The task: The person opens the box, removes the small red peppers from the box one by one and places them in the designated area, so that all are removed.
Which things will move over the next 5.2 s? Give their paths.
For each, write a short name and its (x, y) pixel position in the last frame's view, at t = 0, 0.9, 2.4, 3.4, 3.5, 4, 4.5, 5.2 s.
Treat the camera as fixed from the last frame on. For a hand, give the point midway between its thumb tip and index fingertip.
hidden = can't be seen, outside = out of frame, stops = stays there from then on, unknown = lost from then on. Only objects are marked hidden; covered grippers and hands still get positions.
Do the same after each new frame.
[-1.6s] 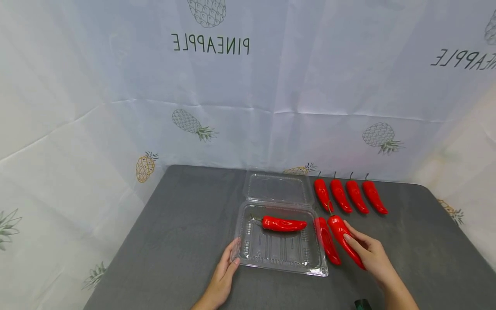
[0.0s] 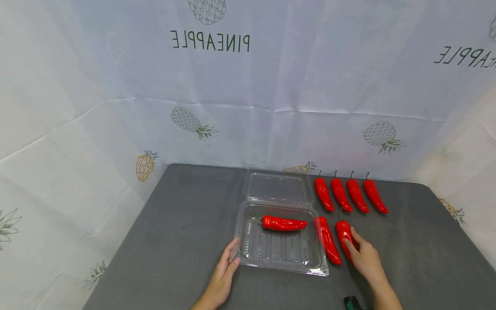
right hand: (352, 237) (353, 233) (303, 206) (267, 220) (266, 221) (268, 228) (270, 230) (265, 229)

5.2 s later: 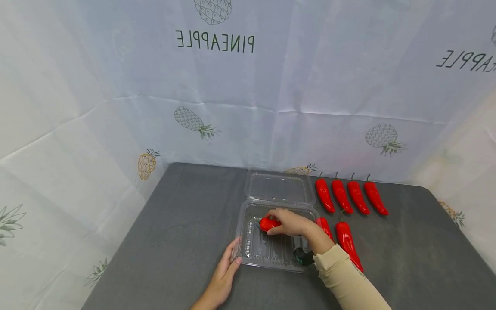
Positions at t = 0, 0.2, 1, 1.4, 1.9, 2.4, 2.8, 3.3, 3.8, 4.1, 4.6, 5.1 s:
red chili pepper: (279, 227) (280, 229) (284, 225) (296, 221) (307, 224) (323, 229) (341, 230) (356, 234) (365, 238) (367, 239) (372, 240) (373, 241)
right hand: (267, 229) (266, 230) (277, 222) (291, 218) (303, 220) (322, 222) (342, 224) (358, 226) (365, 230) (369, 230) (376, 231) (377, 231)

